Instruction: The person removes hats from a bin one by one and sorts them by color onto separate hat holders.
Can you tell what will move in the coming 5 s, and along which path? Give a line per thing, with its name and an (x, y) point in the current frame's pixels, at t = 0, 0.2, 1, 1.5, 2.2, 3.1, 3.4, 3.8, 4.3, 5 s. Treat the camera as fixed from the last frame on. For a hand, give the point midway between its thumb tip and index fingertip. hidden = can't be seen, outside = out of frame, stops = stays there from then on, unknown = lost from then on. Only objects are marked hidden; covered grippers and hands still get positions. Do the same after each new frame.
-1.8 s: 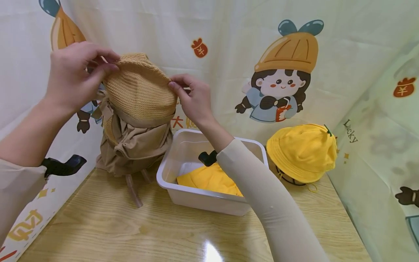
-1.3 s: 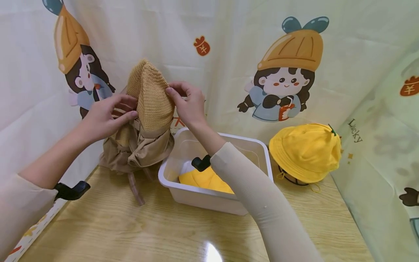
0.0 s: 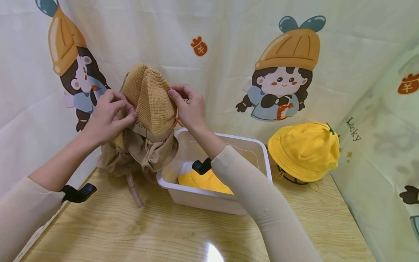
tan straw hat with khaki cloth brim: (150, 117) (143, 113) (131, 120) (131, 124) stops
left hand: (128, 116) (104, 103) (88, 102) (89, 111) (95, 106) (131, 107) (131, 108) (132, 113) (130, 112) (128, 108)
right hand: (166, 88) (171, 85) (157, 98) (152, 103) (146, 103) (129, 101) (129, 103) (131, 109) (133, 96) (133, 91)

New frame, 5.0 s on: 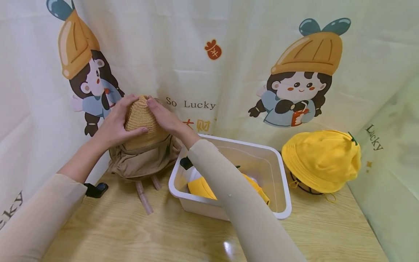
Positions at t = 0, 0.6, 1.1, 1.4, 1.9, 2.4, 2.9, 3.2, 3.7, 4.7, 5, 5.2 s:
left hand: (140, 113) (132, 118) (128, 124) (128, 128) (143, 116) (142, 120) (135, 116) (133, 116) (132, 115) (142, 134) (141, 129) (143, 130)
right hand: (145, 96) (151, 102) (124, 125) (125, 126) (150, 112) (151, 116) (149, 116) (148, 117) (150, 122) (141, 127) stops

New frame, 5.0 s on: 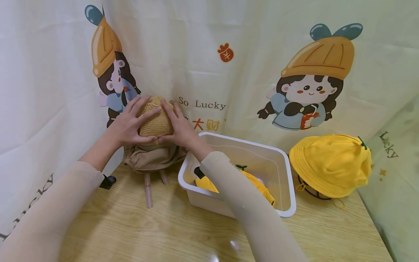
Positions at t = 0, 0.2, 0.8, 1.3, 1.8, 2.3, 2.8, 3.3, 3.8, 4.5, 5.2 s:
yellow bucket hat with green sprout: (253, 185) (253, 185) (253, 185) (253, 185) (253, 185) (253, 185) (253, 185) (239, 186) (238, 187) (236, 185) (243, 183)
left hand: (155, 124) (157, 125) (162, 119) (191, 149) (206, 175) (211, 184) (213, 187) stops
right hand: (157, 120) (158, 122) (185, 115) (214, 126) (220, 143) (221, 159) (223, 172) (226, 179) (226, 178) (232, 173) (240, 166)

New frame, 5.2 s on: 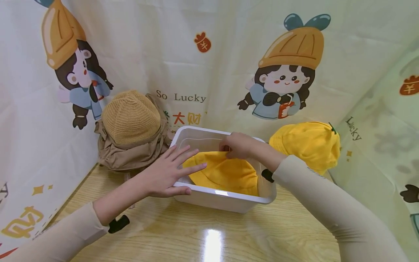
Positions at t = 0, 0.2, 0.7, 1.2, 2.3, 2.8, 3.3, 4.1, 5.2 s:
yellow bucket hat with green sprout: (225, 172) (227, 167) (230, 149) (244, 131) (323, 108) (380, 92) (385, 97) (361, 100) (367, 101)
right hand: (223, 157) (225, 152) (236, 132) (255, 111) (362, 70) outside outside (398, 63) (405, 62)

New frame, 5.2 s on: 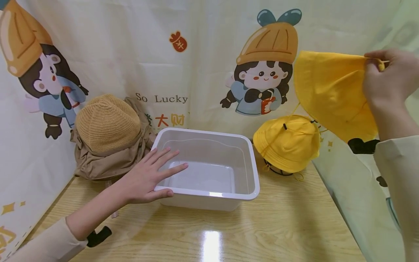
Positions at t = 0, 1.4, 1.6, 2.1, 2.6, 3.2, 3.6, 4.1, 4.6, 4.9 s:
yellow bucket hat with green sprout: (339, 92) (318, 99) (316, 98) (316, 105) (303, 126) (299, 128) (296, 138) (292, 138) stops
left hand: (179, 181) (237, 114) (257, 100) (273, 92) (268, 93) (268, 103) (299, 127) (301, 136) (299, 136) (297, 138)
right hand: (371, 53) (332, 68) (331, 69) (336, 68) (333, 93) (325, 99) (309, 105) (308, 119) (304, 117) (300, 119)

